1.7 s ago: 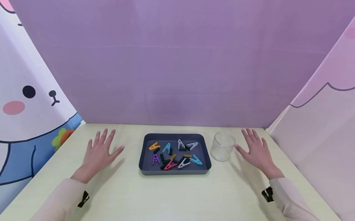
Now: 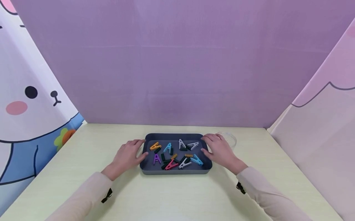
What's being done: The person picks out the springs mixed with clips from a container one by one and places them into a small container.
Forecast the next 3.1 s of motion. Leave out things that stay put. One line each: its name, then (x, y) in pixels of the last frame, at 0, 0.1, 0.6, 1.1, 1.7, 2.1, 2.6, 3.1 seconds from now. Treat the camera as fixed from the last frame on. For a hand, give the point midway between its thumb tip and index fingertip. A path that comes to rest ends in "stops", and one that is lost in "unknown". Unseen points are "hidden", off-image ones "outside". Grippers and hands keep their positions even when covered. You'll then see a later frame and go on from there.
right hand: (201, 144) (199, 146) (194, 151) (190, 154) (189, 155) (188, 156) (189, 155) (190, 151)

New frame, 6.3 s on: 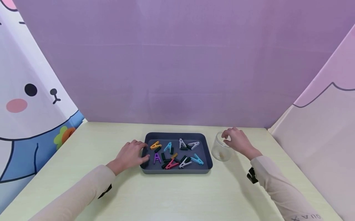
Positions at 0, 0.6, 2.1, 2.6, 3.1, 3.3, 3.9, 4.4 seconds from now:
right hand: (223, 140) (220, 135) (192, 157) (189, 159) (188, 159) (188, 160) (190, 158) (193, 154)

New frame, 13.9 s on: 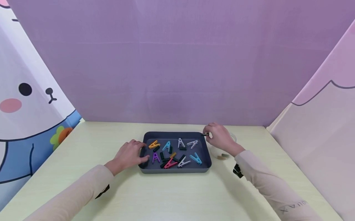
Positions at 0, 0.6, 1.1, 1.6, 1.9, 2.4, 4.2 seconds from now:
dark spring: (205, 134) (218, 133) (221, 136) (222, 140) (223, 141) (220, 146) hidden
right hand: (205, 135) (218, 134) (223, 137) (223, 139) (223, 139) (223, 139) (198, 143)

